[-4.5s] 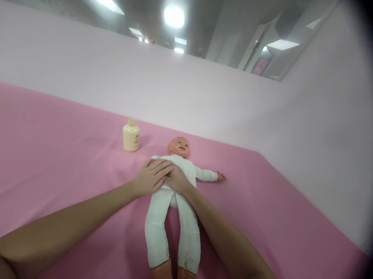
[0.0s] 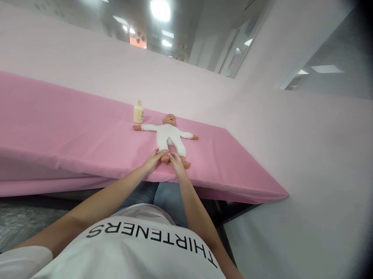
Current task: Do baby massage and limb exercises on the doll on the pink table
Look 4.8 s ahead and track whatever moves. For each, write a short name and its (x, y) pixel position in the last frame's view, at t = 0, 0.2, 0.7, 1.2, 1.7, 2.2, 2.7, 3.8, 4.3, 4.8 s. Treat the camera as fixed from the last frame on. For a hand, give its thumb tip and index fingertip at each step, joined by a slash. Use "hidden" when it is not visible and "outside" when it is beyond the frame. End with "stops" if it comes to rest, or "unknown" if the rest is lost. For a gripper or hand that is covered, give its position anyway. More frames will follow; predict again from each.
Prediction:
left hand: (165, 150)/(164, 149) (165, 150)/(164, 149) (164, 147)/(164, 150) (166, 151)/(163, 148) (156, 149)/(161, 149) (165, 157)/(168, 151) (173, 166)/(176, 155) (138, 168)/(141, 165) (132, 170)/(137, 164) (134, 171)/(138, 164)
right hand: (168, 153)/(167, 153) (169, 153)/(168, 153) (168, 152)/(167, 154) (166, 153)/(167, 157) (171, 160)/(171, 158) (173, 163)/(177, 157) (176, 161)/(176, 157) (182, 185)/(183, 184) (185, 183)/(189, 184) (185, 184)/(189, 185)

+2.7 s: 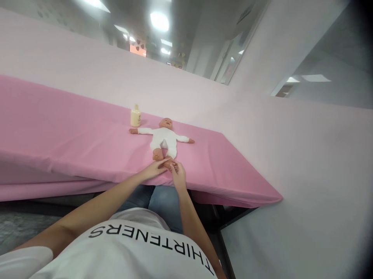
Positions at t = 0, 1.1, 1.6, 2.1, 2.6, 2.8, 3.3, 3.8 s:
left hand: (168, 169)/(171, 158) (133, 171)/(137, 168) (127, 173)/(132, 167) (128, 175)/(133, 168) (128, 177)/(132, 169) (128, 179)/(133, 172) (136, 181)/(139, 184) (152, 142)/(158, 142)
right hand: (171, 164)/(171, 160) (178, 189)/(178, 187) (180, 186)/(185, 188) (180, 187)/(184, 188) (180, 185)/(184, 189) (180, 185)/(184, 189) (168, 186)/(164, 188) (168, 167)/(174, 155)

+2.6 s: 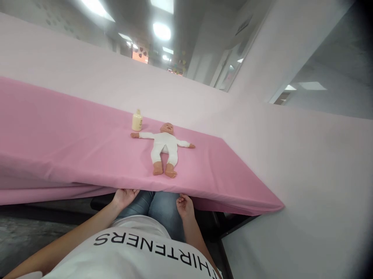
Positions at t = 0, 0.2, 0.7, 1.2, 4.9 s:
left hand: (128, 182)/(132, 174) (128, 184)/(133, 177) (136, 186)/(139, 189) (154, 147)/(160, 147) unknown
right hand: (181, 192)/(185, 195) (181, 191)/(185, 195) (169, 192)/(165, 194) (169, 172)/(175, 161) (167, 131)/(163, 132)

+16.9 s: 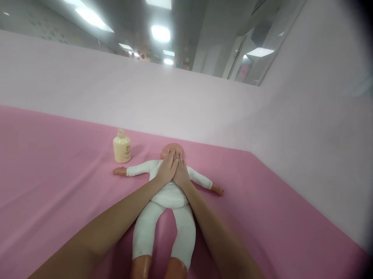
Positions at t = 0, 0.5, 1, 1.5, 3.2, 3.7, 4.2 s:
left hand: (177, 160)/(177, 150) (178, 183)/(180, 170) (169, 184)/(175, 175) (170, 194)/(169, 177) unknown
right hand: (169, 164)/(171, 152) (171, 187)/(169, 170) (175, 195)/(166, 197) (173, 191)/(176, 177) unknown

